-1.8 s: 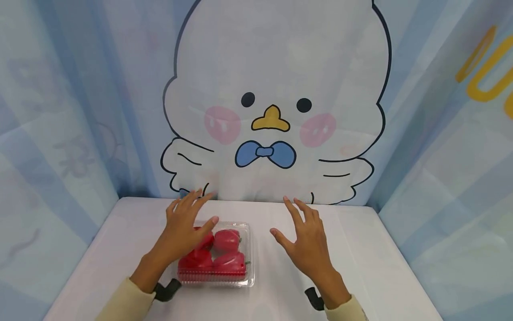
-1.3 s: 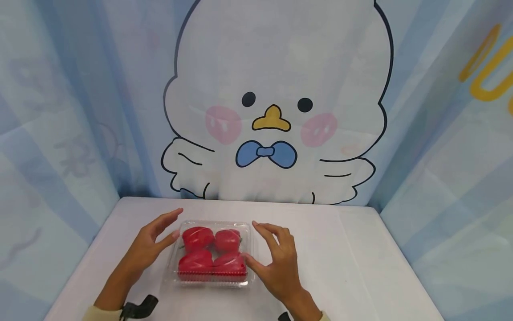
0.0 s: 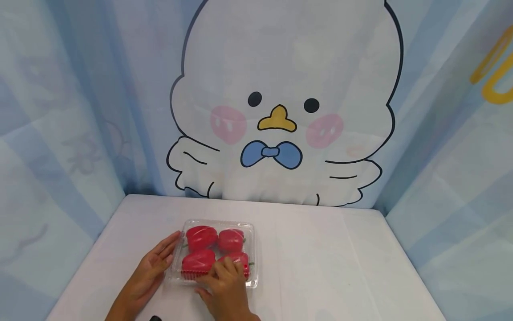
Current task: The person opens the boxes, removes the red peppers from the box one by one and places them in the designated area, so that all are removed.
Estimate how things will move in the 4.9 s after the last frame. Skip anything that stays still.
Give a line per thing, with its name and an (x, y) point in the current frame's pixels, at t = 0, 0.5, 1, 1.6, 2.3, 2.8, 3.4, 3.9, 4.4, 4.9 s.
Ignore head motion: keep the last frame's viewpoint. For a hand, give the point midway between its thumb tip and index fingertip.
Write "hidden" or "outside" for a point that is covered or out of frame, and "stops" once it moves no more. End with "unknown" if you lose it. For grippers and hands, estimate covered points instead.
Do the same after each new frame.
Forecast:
clear plastic clamshell box lid: (216, 251) (216, 252) (216, 250) (216, 247) (219, 236) (219, 219) (222, 206) (224, 199) stops
right hand: (198, 283) (202, 279) (200, 277) (201, 272) (204, 255) (214, 225) (239, 203) (251, 196) (259, 195) (260, 198)

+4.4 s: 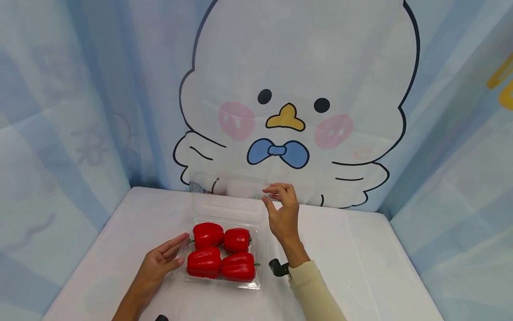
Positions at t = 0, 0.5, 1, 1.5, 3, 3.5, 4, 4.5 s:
clear plastic clamshell box lid: (230, 194) (230, 193) (230, 193) (230, 197) (228, 207) stops
right hand: (265, 193) (265, 196) (264, 202) (264, 206) (249, 225) (237, 253) (235, 264) (236, 261)

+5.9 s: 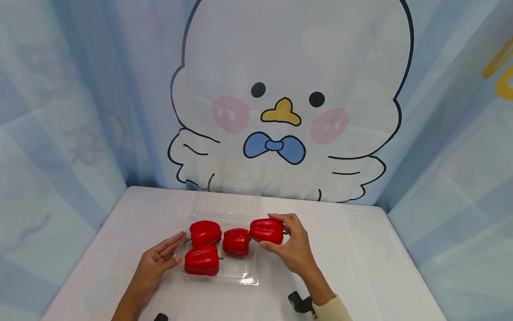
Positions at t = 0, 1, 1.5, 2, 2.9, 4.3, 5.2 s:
red bell pepper: (267, 231) (279, 233) (278, 234) (276, 231) stops
right hand: (265, 227) (277, 230) (277, 230) (276, 228) (251, 225) (235, 241) (241, 235)

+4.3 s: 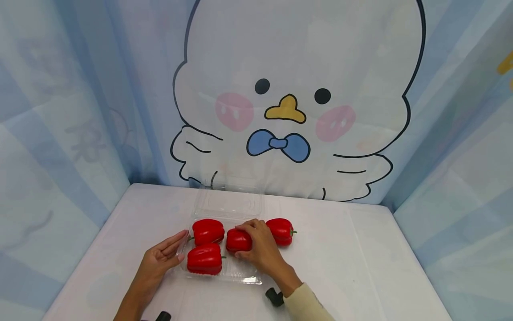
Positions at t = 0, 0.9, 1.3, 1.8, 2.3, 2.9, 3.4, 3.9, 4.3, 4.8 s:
red bell pepper: (239, 242) (244, 236) (253, 235) (266, 239) (280, 245) (286, 257) (283, 264) (281, 266) stops
right hand: (238, 239) (244, 234) (252, 234) (265, 237) (279, 242) (285, 254) (282, 260) (279, 262) (276, 263) (274, 255)

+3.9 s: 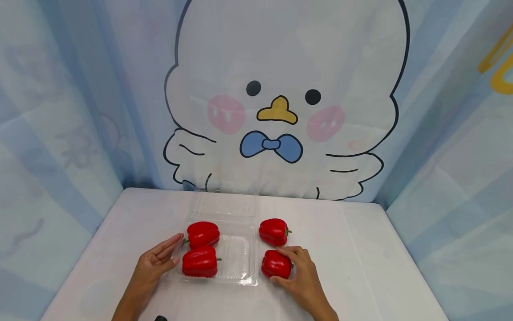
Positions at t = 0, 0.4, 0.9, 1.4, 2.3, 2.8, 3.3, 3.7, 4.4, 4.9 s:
right hand: (274, 262) (271, 264) (269, 256) (261, 250) (229, 249) (213, 251) (200, 256) (197, 257) (199, 256) (201, 254)

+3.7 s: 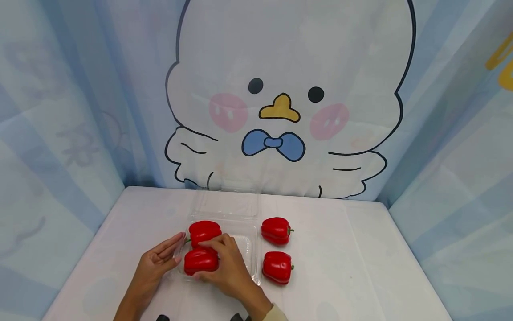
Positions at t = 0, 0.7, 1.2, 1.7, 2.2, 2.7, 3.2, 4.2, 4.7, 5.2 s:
red bell pepper: (201, 261) (201, 262) (203, 261) (209, 258) (217, 252) (229, 246) (238, 241) (252, 237) (268, 233) (283, 230)
right hand: (200, 256) (201, 256) (203, 254) (209, 252) (219, 246) (230, 240) (239, 235) (253, 232) (269, 229) (285, 225)

